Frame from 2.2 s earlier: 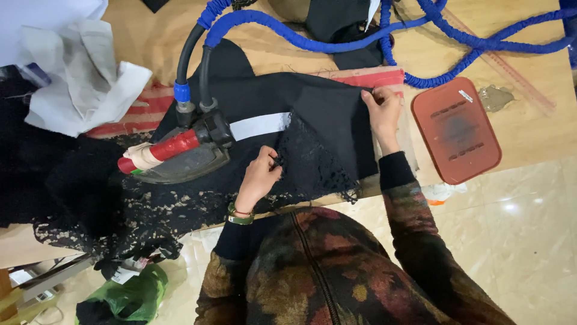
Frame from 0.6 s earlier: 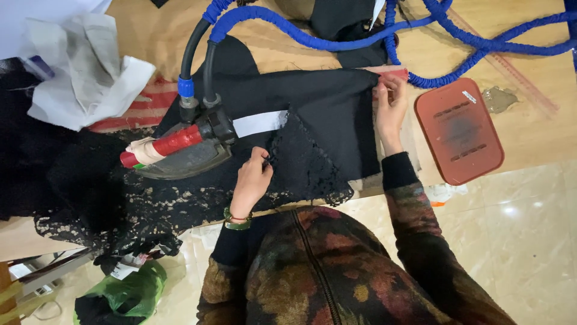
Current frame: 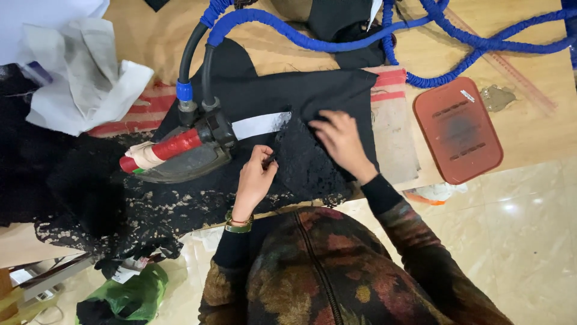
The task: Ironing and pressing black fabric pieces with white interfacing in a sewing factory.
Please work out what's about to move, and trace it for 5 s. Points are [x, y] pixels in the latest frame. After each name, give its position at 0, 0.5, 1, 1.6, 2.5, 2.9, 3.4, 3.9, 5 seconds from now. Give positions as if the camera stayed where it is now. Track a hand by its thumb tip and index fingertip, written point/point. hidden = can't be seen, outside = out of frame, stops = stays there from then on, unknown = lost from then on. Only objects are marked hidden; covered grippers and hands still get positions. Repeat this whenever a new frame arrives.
steam iron with red handle: [185, 150] [185, 150] [185, 150] [185, 150] [185, 150] [179, 151] [201, 144] [239, 136] [212, 143]
left hand: [272, 163]/[270, 155] [272, 163]/[272, 154] [312, 152]/[309, 132] [316, 166]/[317, 154] [239, 218]/[241, 199] [219, 226]/[221, 208] [226, 216]/[226, 201] [212, 198]/[194, 184] [182, 182]/[160, 172]
right hand: [321, 130]/[314, 121] [339, 108]/[345, 87] [343, 108]/[352, 87] [313, 168]/[328, 137] [208, 164]/[193, 129] [167, 157]/[143, 146] [191, 148]/[169, 139] [225, 139]/[210, 130] [194, 147]/[179, 137]

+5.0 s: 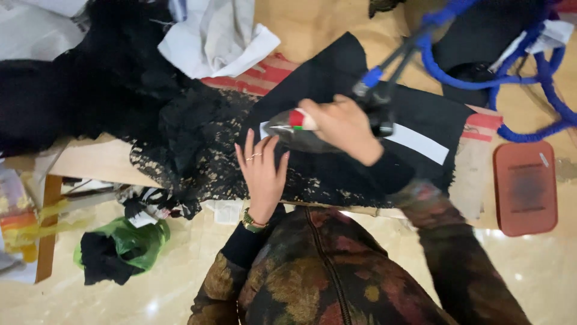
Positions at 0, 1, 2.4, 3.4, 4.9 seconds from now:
steam iron with red handle: [328, 126] [295, 124] stops
left hand: [289, 153]/[277, 137] [280, 158]/[278, 154] [272, 156]/[270, 152] [277, 156]/[274, 151] [294, 168]/[291, 146]
right hand: [312, 125]/[306, 112] [271, 128]/[261, 100] [269, 135]/[277, 105] [266, 133]/[281, 112] [278, 129]/[280, 109]

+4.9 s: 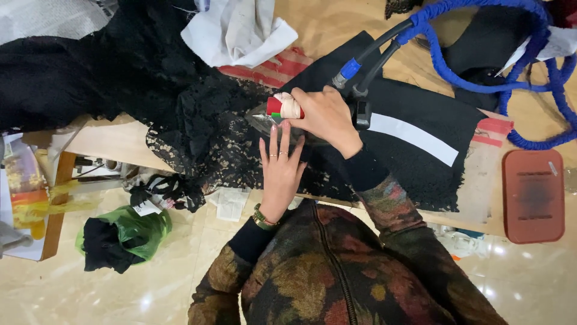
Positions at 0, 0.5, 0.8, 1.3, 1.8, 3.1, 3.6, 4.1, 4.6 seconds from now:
left hand: [304, 161]/[303, 138] [304, 163]/[303, 137] [304, 163]/[303, 137] [305, 164]/[304, 137] [307, 164]/[306, 138] [307, 154]/[305, 139] [237, 119]/[271, 100] [241, 121]/[279, 99] [242, 119]/[284, 103]

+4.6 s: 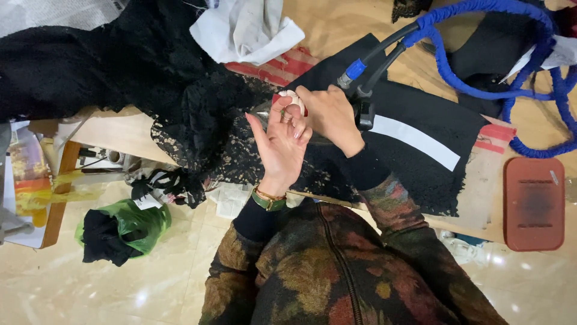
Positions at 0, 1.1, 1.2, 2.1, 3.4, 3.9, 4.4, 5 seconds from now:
steam iron with red handle: [314, 113] [364, 122] [370, 124] [407, 132] [393, 128] [441, 143] [430, 139] [371, 114]
left hand: [247, 115]/[288, 100] [288, 140]/[282, 125] [301, 145]/[291, 124] [315, 147]/[303, 123] [317, 141]/[302, 118] [316, 143]/[303, 121] [319, 147]/[312, 130] [342, 168]/[345, 157]
right hand: [302, 115]/[303, 101] [347, 129]/[353, 107] [353, 130]/[360, 108] [392, 130]/[401, 117] [382, 120]/[391, 117] [431, 133]/[442, 132] [420, 131]/[428, 124] [366, 105]/[364, 96]

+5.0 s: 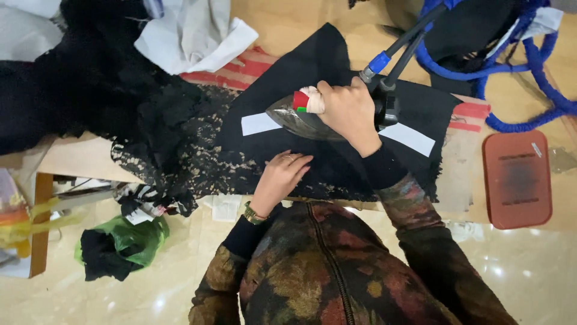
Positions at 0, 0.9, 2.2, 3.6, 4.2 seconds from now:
left hand: [311, 168]/[313, 157] [349, 178]/[349, 174] [358, 181]/[355, 174] [335, 181]/[334, 172] [323, 184]/[327, 174]
right hand: [326, 101]/[323, 92] [318, 100]/[317, 90] [315, 95]/[308, 85] [324, 98]/[320, 89] [314, 95]/[323, 95]

